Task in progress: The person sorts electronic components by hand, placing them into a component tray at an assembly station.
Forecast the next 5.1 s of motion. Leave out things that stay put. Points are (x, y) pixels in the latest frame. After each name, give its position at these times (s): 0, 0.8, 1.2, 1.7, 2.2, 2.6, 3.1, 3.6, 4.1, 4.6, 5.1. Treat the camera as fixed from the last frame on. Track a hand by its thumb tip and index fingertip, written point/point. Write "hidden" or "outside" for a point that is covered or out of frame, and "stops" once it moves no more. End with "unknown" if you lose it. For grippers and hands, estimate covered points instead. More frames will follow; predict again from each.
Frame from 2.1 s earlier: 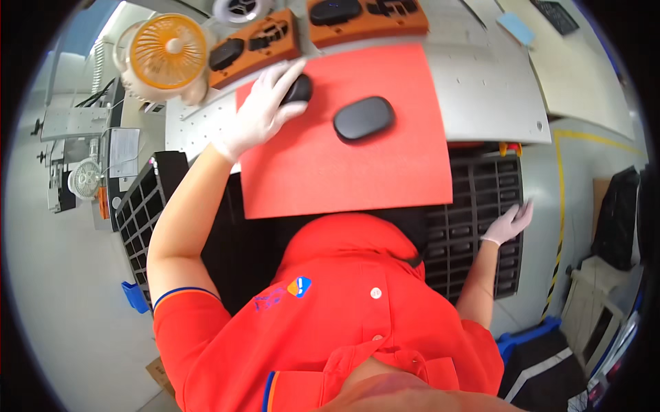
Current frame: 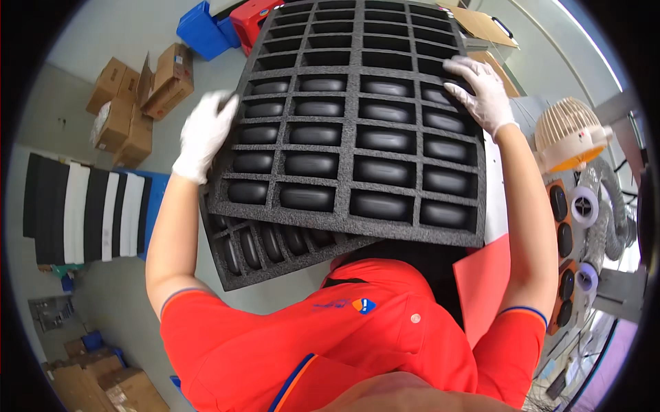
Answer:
black oval case: (558, 202) (558, 202) (558, 202) (558, 202) (558, 202) (557, 206) (499, 354) hidden hidden hidden hidden
black oval case: (566, 283) (566, 283) (566, 283) (566, 283) (566, 283) (565, 279) (483, 368) hidden hidden hidden hidden
black oval case: (268, 88) (261, 84) (301, 99) (371, 132) (477, 230) (513, 276) stops
black oval case: (438, 95) (461, 82) (440, 92) (525, 299) (527, 333) (516, 320) stops
black oval case: (322, 84) (322, 84) (323, 81) (434, 104) (511, 204) (534, 252) (534, 252) (534, 252) (535, 252) (557, 203) (556, 206)
black oval case: (387, 88) (387, 88) (373, 84) (528, 246) (538, 295) (538, 295) (538, 295) (538, 295) (538, 295) (556, 273) (563, 275)
left hand: (241, 97)/(236, 100) (258, 54)/(270, 64) (316, 91)/(318, 75) (431, 96)/(435, 113) (531, 266)/(535, 260) (549, 212)/(565, 208) (492, 338)/(511, 362) (456, 349)/(473, 370) (531, 255)/(546, 248) (553, 207)/(569, 202) (551, 220)/(569, 205)
right hand: (450, 90)/(453, 70) (454, 59)/(442, 55) (404, 96)/(402, 88) (534, 262)/(527, 248) (532, 308)/(534, 308) (561, 282)/(580, 257) (473, 374)/(499, 358) (378, 367)/(367, 376) (461, 389)/(465, 398) (549, 277)/(568, 265) (555, 266)/(578, 264)

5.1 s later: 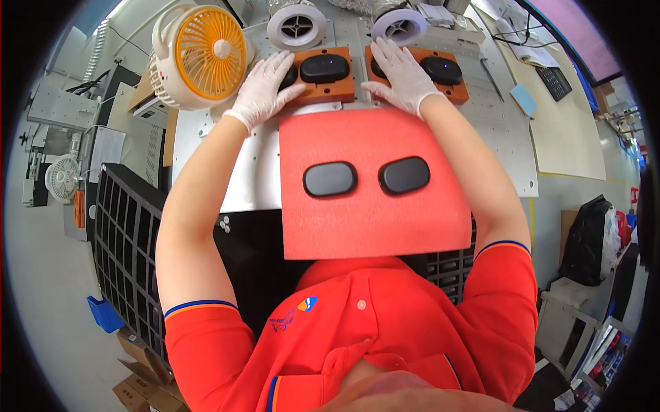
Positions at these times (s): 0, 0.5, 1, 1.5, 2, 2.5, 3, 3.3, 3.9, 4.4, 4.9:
black oval case: (324, 68) (324, 68) (339, 70) hidden hidden hidden hidden hidden hidden hidden hidden
black oval case: (441, 70) (441, 70) (439, 71) (443, 277) hidden hidden hidden hidden hidden hidden hidden
black oval case: (330, 179) (330, 179) (330, 179) (330, 179) (330, 179) (353, 124) (330, 68) (336, 71) (321, 70) stops
black oval case: (403, 175) (403, 175) (403, 175) (403, 175) (403, 175) (403, 175) (413, 118) (437, 71) stops
black oval case: hidden hidden hidden hidden hidden hidden hidden hidden hidden (153, 216) (130, 231)
black oval case: (217, 280) (217, 280) (217, 280) (217, 280) (217, 280) (217, 280) (217, 280) (217, 280) (217, 280) (200, 256) (165, 235)
left hand: (300, 85)/(289, 53) (368, 151)/(377, 141) (327, 79)/(348, 56) (417, 263)/(459, 262) (371, 249)/(411, 229) (356, 138)/(364, 99) (351, 79)/(345, 48) (359, 84)/(347, 49) (202, 191)/(211, 174) (158, 216)/(153, 209) (121, 235)/(124, 218)
right hand: (366, 81)/(375, 41) (411, 142)/(400, 123) (439, 91)/(435, 57) (438, 281)/(443, 275) (439, 299)/(448, 313) (510, 232)/(517, 225) (414, 133)/(409, 96) (431, 78)/(424, 52) (307, 259)/(268, 249) (214, 247)/(202, 239) (171, 222)/(159, 215)

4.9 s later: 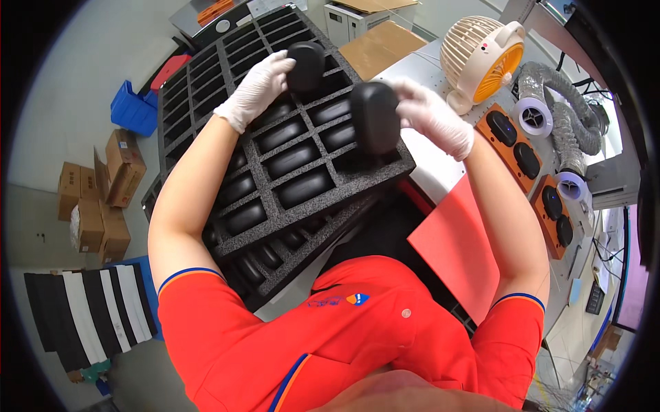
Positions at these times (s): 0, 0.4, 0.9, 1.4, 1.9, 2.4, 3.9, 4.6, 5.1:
black oval case: (526, 160) (526, 160) (526, 160) (526, 160) (526, 160) (526, 160) (526, 160) (526, 160) (539, 174)
black oval case: (501, 128) (501, 128) (501, 128) (501, 128) (496, 125) (495, 303) hidden hidden hidden
black oval case: (552, 202) (552, 202) (552, 202) (552, 202) (546, 197) (490, 333) hidden hidden hidden
black oval case: (305, 67) (294, 92) (280, 129) (401, 185) (485, 237) stops
black oval case: (374, 117) (433, 161) (489, 214) (539, 269) (515, 273) stops
black oval case: (326, 87) (334, 107) (328, 87) (503, 197) (504, 196) (504, 196) (506, 133) (506, 135) (501, 125)
black oval case: (332, 110) (344, 135) (449, 158) (526, 238) (529, 239) (529, 239) (529, 239) (547, 198) (551, 202)
left hand: (298, 59)/(310, 53) (329, 119)/(319, 107) (323, 94)/(323, 101) (504, 195)/(498, 184) (499, 139)/(505, 112) (482, 315)/(518, 314) (500, 143)/(517, 127) (503, 152)/(517, 124) (525, 179)/(548, 173)
right hand: (394, 118)/(374, 97) (362, 135)/(359, 122) (460, 185)/(457, 160) (530, 244)/(534, 237) (546, 203)/(550, 174) (476, 345)/(492, 317) (538, 289)/(545, 277) (533, 196)/(553, 182) (558, 239)/(576, 227)

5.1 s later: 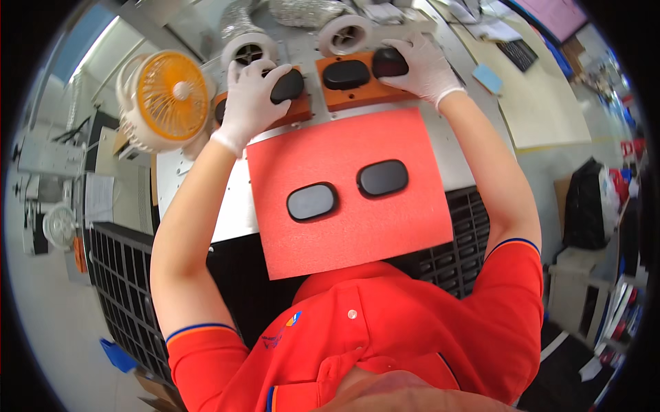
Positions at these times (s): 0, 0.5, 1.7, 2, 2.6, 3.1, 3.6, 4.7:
black oval case: (391, 63) (452, 238) hidden hidden hidden hidden hidden hidden
black oval case: (311, 202) (311, 202) (282, 87) (287, 90) (279, 89) (273, 89) stops
black oval case: (383, 178) (383, 178) (373, 176) (389, 75) (385, 69) stops
black foam compartment tray: (126, 294) (126, 294) (126, 294) (126, 294) (126, 294) (151, 337) (138, 294) (138, 294)
left hand: (289, 104)/(294, 69) (389, 243)/(427, 217) (293, 89)/(290, 64) (309, 96)/(293, 65) (331, 101)/(308, 67) (146, 301)/(146, 296) (143, 299)/(139, 293) (149, 287)/(147, 287)
right hand: (388, 81)/(389, 45) (449, 236)/(449, 226) (385, 191)/(378, 155) (383, 96)/(384, 61) (380, 64)/(369, 35) (214, 265)/(194, 281) (165, 317)/(159, 307) (138, 285)/(141, 281)

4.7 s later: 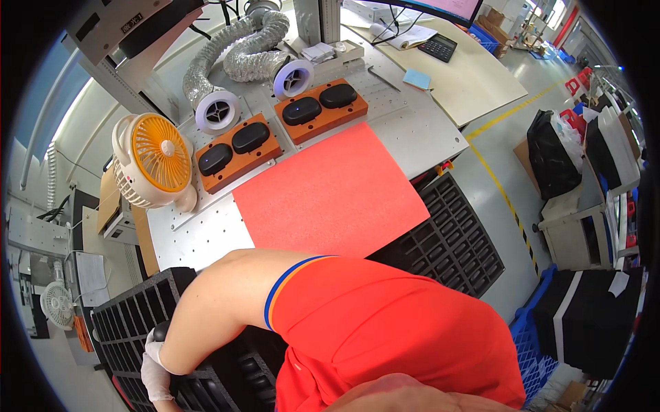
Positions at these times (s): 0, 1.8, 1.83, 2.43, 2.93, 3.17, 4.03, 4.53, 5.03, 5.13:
black oval case: (214, 159) (283, 161) (311, 166) hidden hidden hidden hidden hidden hidden hidden
black oval case: (301, 111) (333, 134) (355, 147) hidden hidden hidden hidden hidden hidden hidden
black oval case: (277, 181) (277, 181) (277, 181) (277, 181) (277, 181) (263, 180) (227, 155) (215, 157) stops
black oval case: (319, 160) (319, 160) (319, 160) (319, 160) (319, 160) (319, 160) (301, 113) stops
left hand: (162, 341)/(159, 343) (293, 162)/(278, 123) (320, 173)/(307, 128) (388, 252)/(404, 215) (293, 204)/(292, 178) (279, 184)/(264, 159) (245, 157)/(223, 133) (291, 175)/(291, 169) (251, 143)/(260, 118) (257, 144)/(265, 117)
right hand: (148, 345)/(151, 341) (335, 144)/(322, 116) (357, 164)/(339, 135) (425, 234)/(436, 240) (416, 233)/(424, 229) (466, 192)/(473, 180) (296, 128)/(287, 102) (324, 177)/(304, 155) (347, 97)/(326, 83) (350, 102)/(329, 81)

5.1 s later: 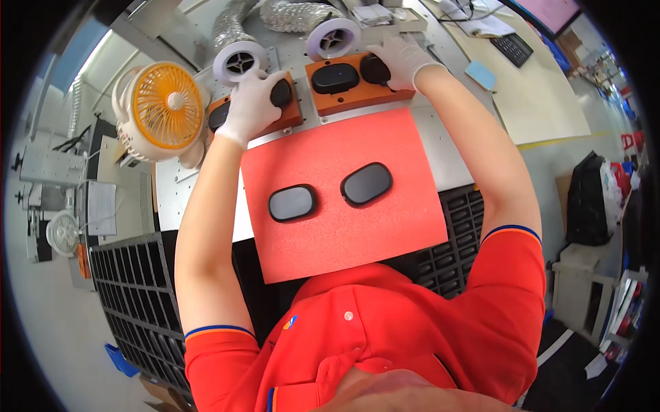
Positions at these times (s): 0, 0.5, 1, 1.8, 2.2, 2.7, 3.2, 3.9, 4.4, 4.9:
black oval case: (375, 69) (453, 248) hidden hidden hidden hidden hidden hidden hidden hidden
black oval case: (292, 203) (292, 203) (292, 203) (277, 94) (274, 96) (270, 98) stops
black oval case: (366, 183) (366, 183) (366, 183) (362, 182) (387, 64) (381, 71) (373, 79) stops
black oval case: hidden hidden hidden hidden hidden hidden (153, 340) (149, 325) (164, 311) (187, 291)
black oval case: hidden hidden hidden hidden hidden hidden (196, 335) (176, 326) (169, 276) (247, 219)
left hand: (274, 105)/(289, 75) (414, 245)/(464, 198) (349, 255)/(381, 225) (286, 96)/(284, 69) unknown
right hand: (392, 77)/(372, 48) (453, 251)/(441, 225) (427, 201)/(441, 215) (383, 195)/(371, 159) (386, 75)/(380, 44) (374, 71)/(360, 43) (217, 300)/(200, 305) (172, 337)/(157, 329) (178, 328)/(175, 325) (177, 329)/(160, 327)

